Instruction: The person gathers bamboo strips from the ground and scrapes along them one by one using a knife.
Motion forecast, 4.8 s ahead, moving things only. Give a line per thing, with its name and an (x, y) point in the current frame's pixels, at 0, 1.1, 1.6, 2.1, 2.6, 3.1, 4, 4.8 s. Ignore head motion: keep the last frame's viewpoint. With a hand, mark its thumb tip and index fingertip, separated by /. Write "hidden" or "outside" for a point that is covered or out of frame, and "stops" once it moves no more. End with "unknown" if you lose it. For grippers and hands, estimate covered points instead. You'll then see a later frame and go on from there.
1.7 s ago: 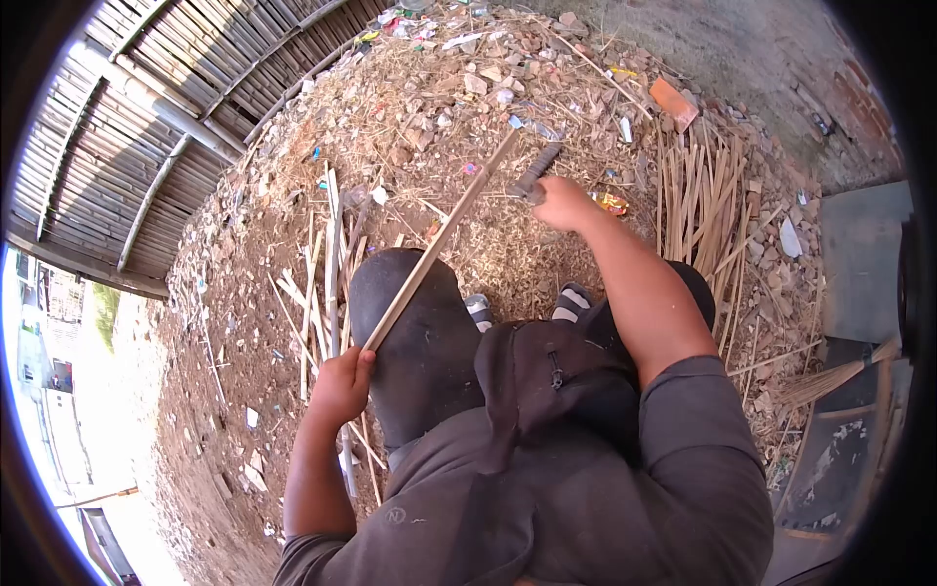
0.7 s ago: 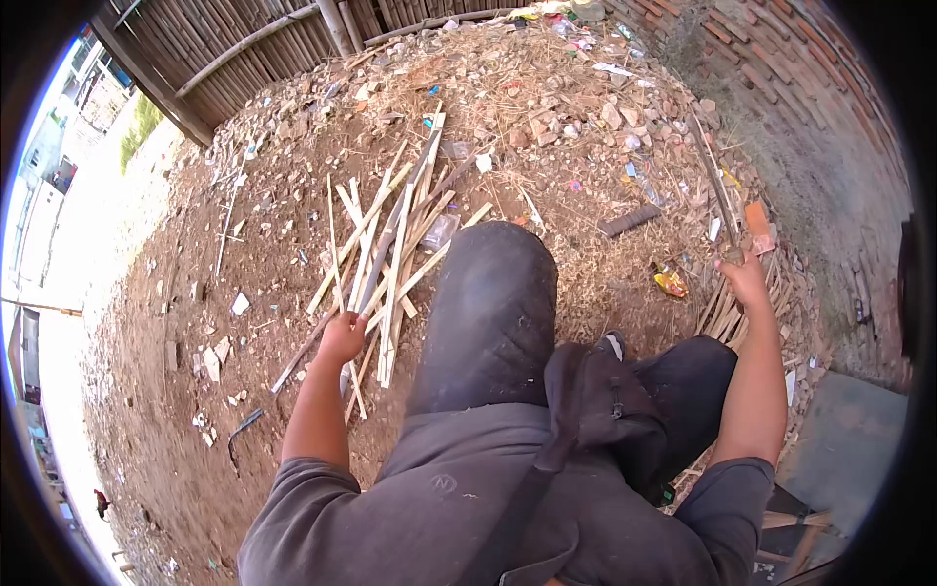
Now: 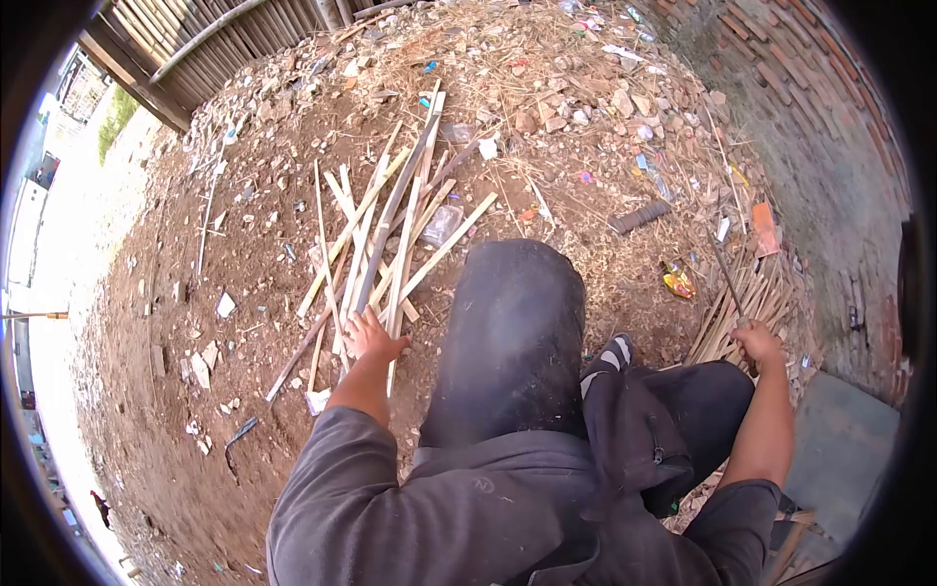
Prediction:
long knife with wooden handle: (726, 278) (714, 265) (705, 252) stops
left hand: (407, 341)/(364, 306) (329, 292)/(311, 292) (351, 283)/(329, 272) (390, 278)/(356, 273) (427, 300)/(377, 269) (393, 290)/(356, 272) (450, 321)/(451, 299) (385, 291)/(372, 271)
right hand: (733, 332)/(740, 334) (725, 319)/(732, 320) (721, 308)/(729, 309) (719, 307)/(726, 308) (716, 305)/(724, 303) (716, 305)/(723, 302) (713, 301)/(722, 300) (712, 298)/(719, 294)

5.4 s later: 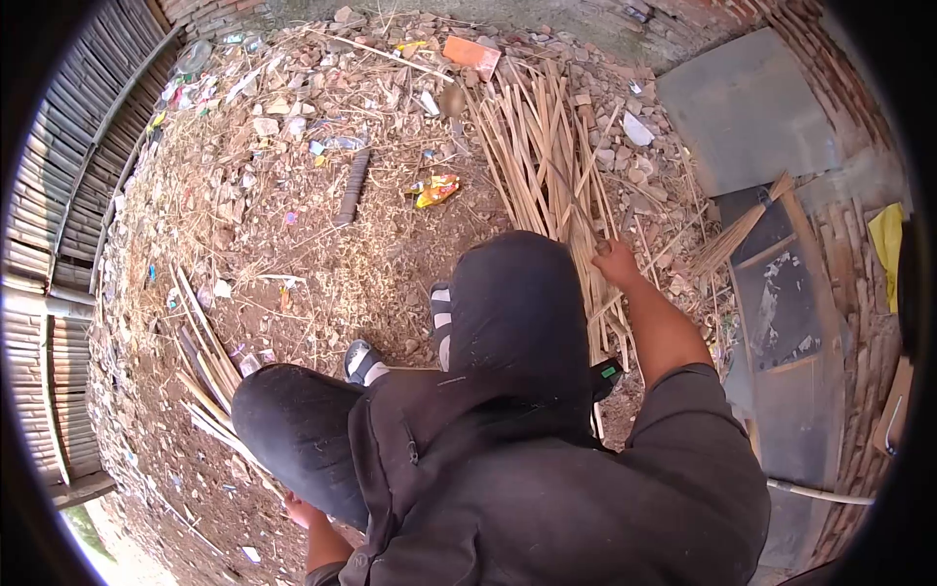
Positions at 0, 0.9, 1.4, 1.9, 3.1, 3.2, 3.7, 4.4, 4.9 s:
long knife with wooden handle: (583, 208) (571, 264) (607, 270) (636, 253) hidden hidden hidden (275, 352) (279, 339)
long thin bamboo strip: hidden hidden hidden (639, 404) hidden hidden outside (277, 268) (307, 257)
left hand: (295, 488)/(292, 489) (290, 460)/(291, 459) (294, 461)/(296, 461) (251, 467)/(255, 466) (539, 163)/(497, 123) (554, 152)/(528, 122) (340, 137)/(358, 143) (308, 498)/(323, 503) (304, 499)/(319, 512)
right hand: (592, 259)/(602, 245) (574, 313)/(581, 303) (599, 310)/(611, 304) (627, 293)/(636, 294) outside outside outside (343, 318)/(342, 293) (345, 302)/(341, 285)

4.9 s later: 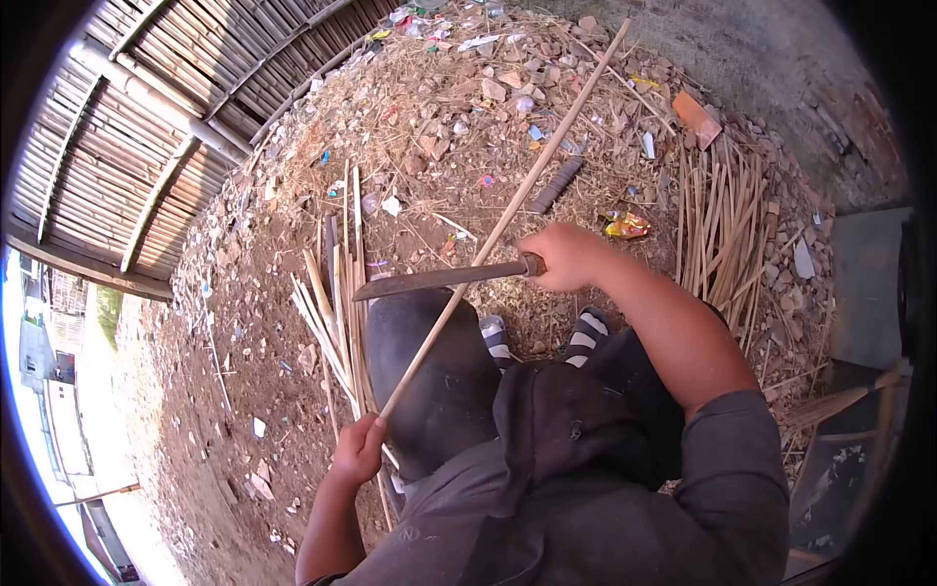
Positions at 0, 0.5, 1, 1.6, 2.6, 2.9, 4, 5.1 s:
long knife with wooden handle: (457, 275) (488, 191) (488, 192) (506, 138) (462, 288) (467, 265) (489, 214) (454, 286)
long thin bamboo strip: (502, 223) (483, 221) (486, 216) (526, 217) (485, 242) (489, 238) (477, 238) (490, 255)
left hand: (382, 419)/(383, 437) (377, 415)/(373, 433) (375, 426)/(371, 448) (414, 436)/(393, 419) (399, 417)/(393, 428) (396, 415)/(390, 428) (388, 409)/(382, 423) (389, 417)/(388, 439)
right hand: (535, 278)/(538, 262) (545, 235)/(549, 226) (544, 241)/(551, 217) (523, 231)/(526, 230) (536, 303)/(544, 280) (542, 280)/(543, 267) (549, 254)/(555, 239) (525, 287)/(532, 269)

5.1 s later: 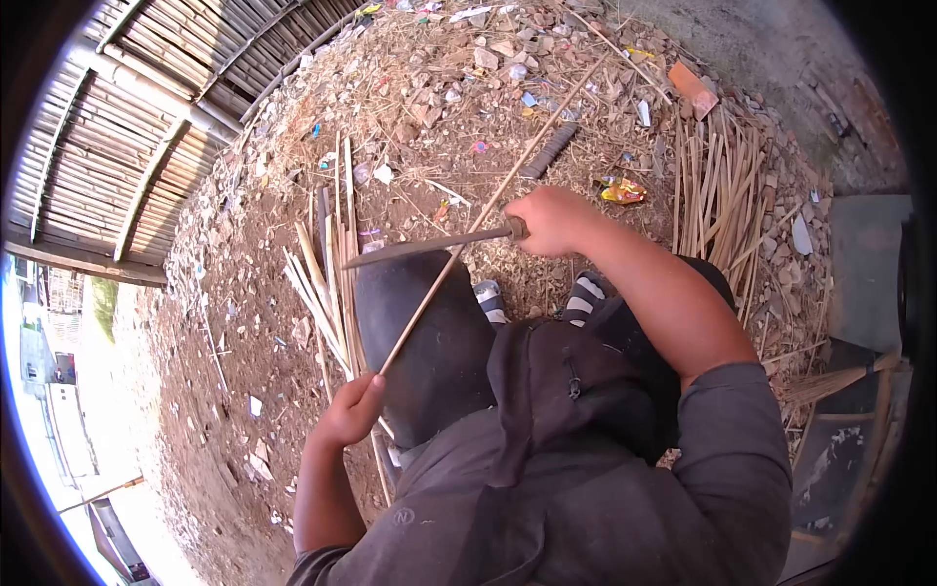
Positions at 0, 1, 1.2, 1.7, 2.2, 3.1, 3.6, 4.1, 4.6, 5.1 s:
long knife with wooden handle: (447, 243) (455, 201) (453, 198) (458, 207) (520, 148) (500, 154) (519, 93) (494, 94) (468, 114) (451, 235)
long thin bamboo strip: (483, 215) (481, 203) (481, 202) (479, 208) (488, 222) (492, 209) (504, 197) (508, 183) (491, 201) (450, 252)
left hand: (381, 381)/(381, 405) (384, 379)/(377, 397) (383, 379)/(377, 396) (386, 382)/(379, 393) (383, 377)/(370, 389) (381, 378)/(373, 393) (368, 401)/(357, 412) (408, 370)/(381, 341) (394, 355)/(385, 348) (393, 359)/(382, 364)
right hand: (519, 243)/(527, 225) (531, 218)/(538, 204) (525, 223)/(533, 209) (536, 215)/(539, 204) (567, 190)/(566, 183) (549, 200)/(556, 184) (537, 176)/(543, 173) (520, 192)/(516, 185) (516, 210)/(509, 192) (523, 257)/(532, 226)

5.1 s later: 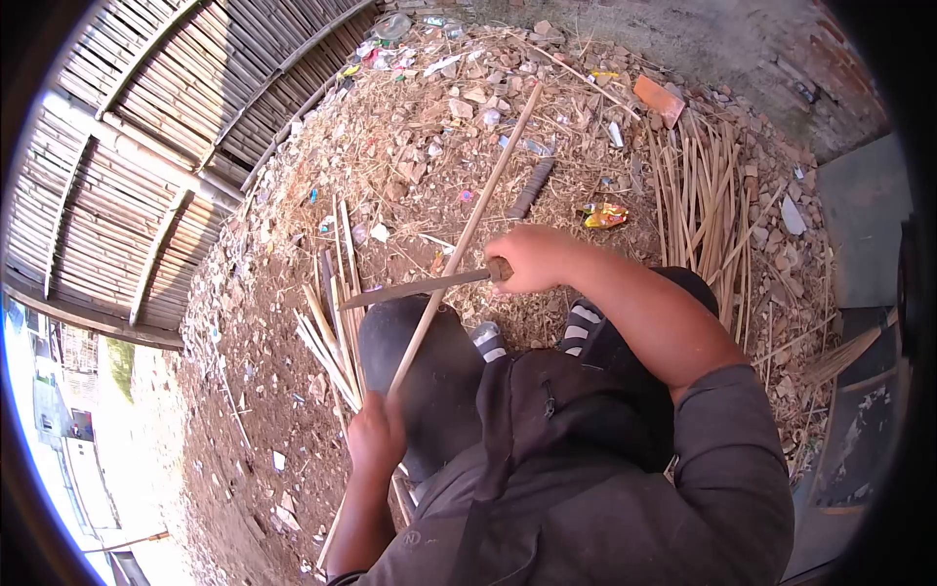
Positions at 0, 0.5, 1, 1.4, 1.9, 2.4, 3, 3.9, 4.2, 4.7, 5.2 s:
long knife with wooden handle: (433, 284) (447, 231) (441, 238) (438, 280) (435, 278) (435, 235) (421, 279) (426, 249) (434, 239) (427, 263) (436, 235)
long thin bamboo strip: (436, 299) (434, 314) (433, 309) (436, 290) (428, 299) (409, 310) (415, 323) (415, 327) (414, 325) (407, 325) (405, 327)
right hand: (500, 295)/(506, 265) (504, 260)/(509, 248) (501, 267)/(506, 249) (506, 255)/(502, 240) (511, 261)/(515, 241) (503, 261)/(505, 249) (497, 279)/(496, 270) (498, 269)/(499, 260) (499, 265)/(500, 251) (496, 273)/(496, 261) (507, 257)/(508, 248)

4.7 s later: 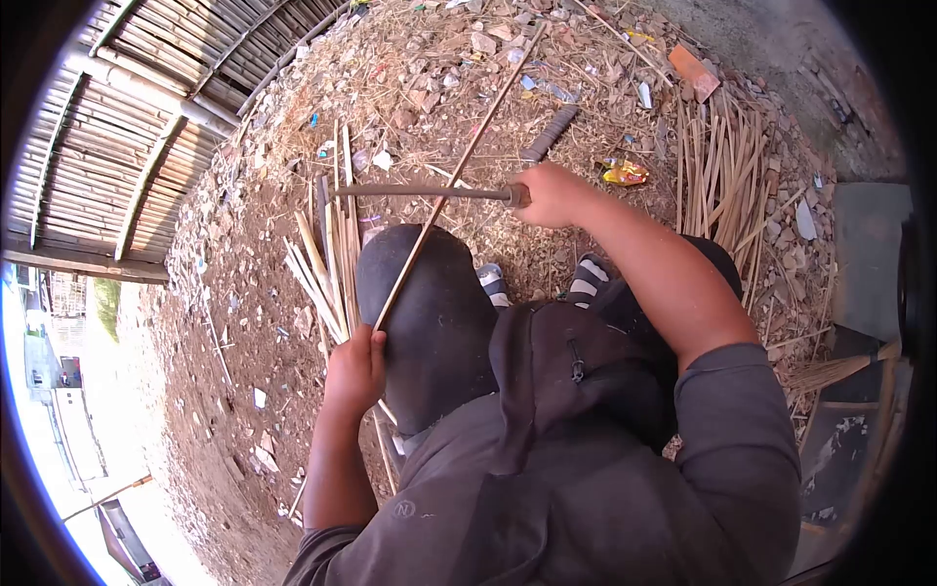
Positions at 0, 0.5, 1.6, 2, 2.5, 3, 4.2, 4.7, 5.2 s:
long knife with wooden handle: (442, 192) (455, 163) (431, 222) (454, 168) (439, 201) (475, 131) (515, 95) (483, 148) (526, 109)
long thin bamboo strip: (413, 259) (411, 261) (420, 267) (412, 277) (416, 279) (411, 262) (414, 271) stops
left hand: (380, 343)/(372, 353) (381, 335)/(372, 344) (383, 335)/(372, 346) (383, 336)/(371, 346) (382, 336)/(369, 344) (377, 336)/(368, 348) (342, 393)/(340, 397) (341, 389)/(339, 396) (336, 383)/(337, 391)
right hand: (518, 212)/(520, 199) (532, 197)/(534, 187) (524, 225)/(524, 214) (530, 202)/(531, 195) (531, 211)/(530, 198) (541, 187)/(540, 172) (584, 153)/(588, 148) (573, 173)/(576, 159) (577, 156)/(578, 146)

